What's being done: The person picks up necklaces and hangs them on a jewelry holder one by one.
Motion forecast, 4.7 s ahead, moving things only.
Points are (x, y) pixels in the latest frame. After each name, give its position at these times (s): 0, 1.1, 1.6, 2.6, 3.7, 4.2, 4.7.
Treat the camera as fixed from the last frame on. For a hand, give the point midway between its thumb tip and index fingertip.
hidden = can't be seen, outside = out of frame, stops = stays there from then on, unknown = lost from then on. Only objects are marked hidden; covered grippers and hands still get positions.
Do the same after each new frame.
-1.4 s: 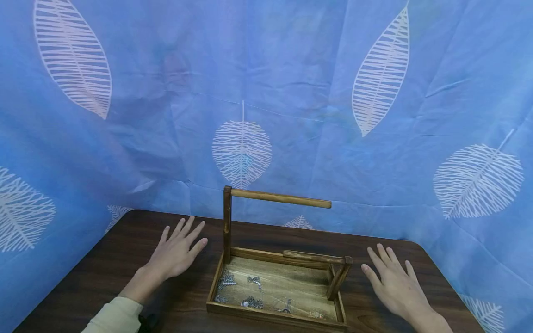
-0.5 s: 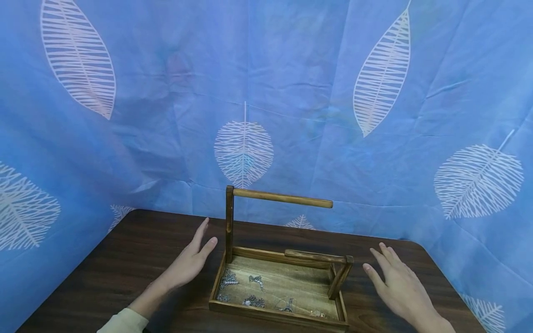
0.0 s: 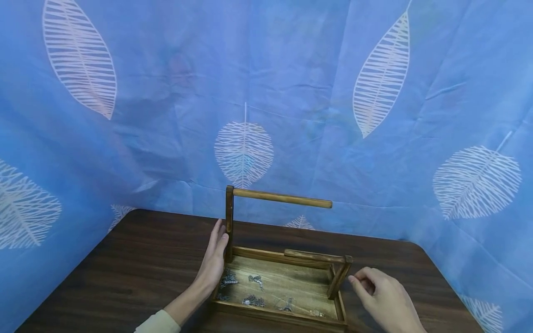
thin gold pendant necklace: (316, 314) (316, 314) (314, 312) (313, 313) (314, 281) (301, 264) (276, 251)
right hand: (356, 282) (323, 314) (323, 314) (323, 309) (322, 273) (309, 258) (286, 239)

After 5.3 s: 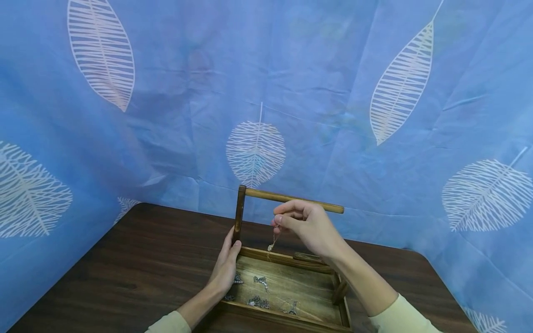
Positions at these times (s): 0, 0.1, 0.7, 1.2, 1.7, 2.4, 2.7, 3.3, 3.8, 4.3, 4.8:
thin gold pendant necklace: (271, 245) (274, 246) (267, 235) (285, 235) (308, 237) (343, 240) (347, 239) (321, 231) (284, 225) (260, 224) (248, 222)
right hand: (281, 217) (279, 213) (277, 202) (292, 201) (316, 203) (354, 200) (360, 198) (335, 192) (297, 186) (271, 184) (260, 187)

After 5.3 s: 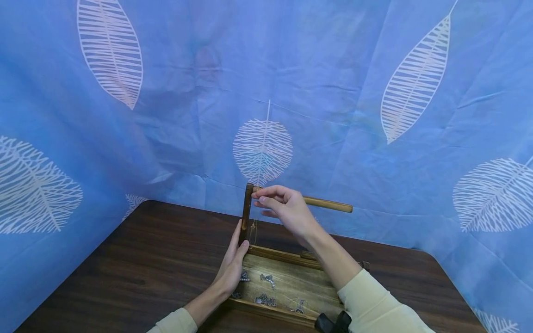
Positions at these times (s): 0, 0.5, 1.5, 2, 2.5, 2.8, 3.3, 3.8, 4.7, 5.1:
thin necklace with ring pendant: (298, 307) (298, 307) (298, 307) (298, 307) (298, 307) (298, 307) (298, 307) (293, 298) (281, 239) (278, 219)
right hand: (263, 197) (261, 206) (272, 235) (294, 297) (307, 309) (308, 310) (307, 309) (302, 293) (290, 225) (292, 202)

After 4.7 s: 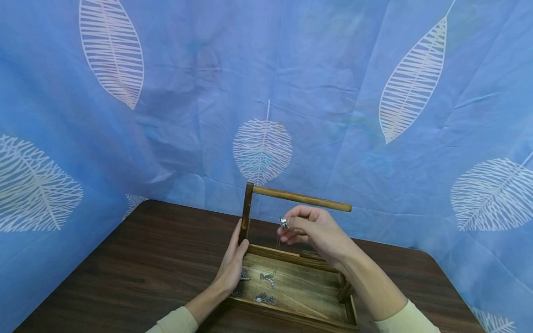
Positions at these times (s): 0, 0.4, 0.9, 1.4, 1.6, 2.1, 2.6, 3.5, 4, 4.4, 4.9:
thin necklace with ring pendant: (280, 237) (278, 218) (287, 214) (323, 214) (337, 214) (347, 212) (346, 210) (295, 208) (270, 208) (260, 211) (259, 224)
right hand: (289, 223) (291, 201) (303, 198) (340, 195) (354, 195) (364, 192) (360, 188) (309, 187) (283, 186) (271, 195) (263, 232)

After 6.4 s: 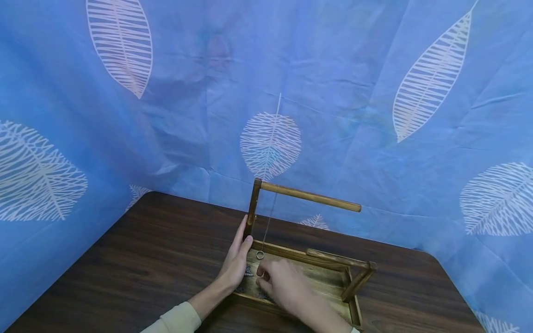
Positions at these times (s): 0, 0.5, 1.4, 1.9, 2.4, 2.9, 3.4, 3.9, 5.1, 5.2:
thick silver chain necklace: (264, 295) (263, 294) (262, 293) (267, 279) (266, 250) (270, 228) (289, 216) (332, 220) (306, 223) (302, 222)
right hand: (263, 280) (268, 294) (266, 287) (278, 255) (284, 218) (291, 192) (311, 180) (354, 181) (327, 183) (319, 184)

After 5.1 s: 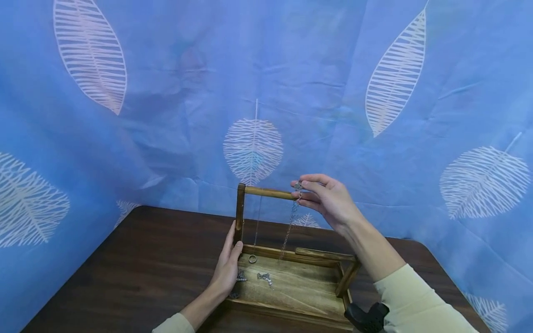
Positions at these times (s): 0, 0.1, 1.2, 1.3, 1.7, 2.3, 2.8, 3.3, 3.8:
thick silver chain necklace: (291, 222) (287, 221) (268, 231) stops
right hand: (306, 181) (299, 182) (277, 207) (276, 210) (278, 215) (283, 246) (298, 305) (297, 307) (285, 307)

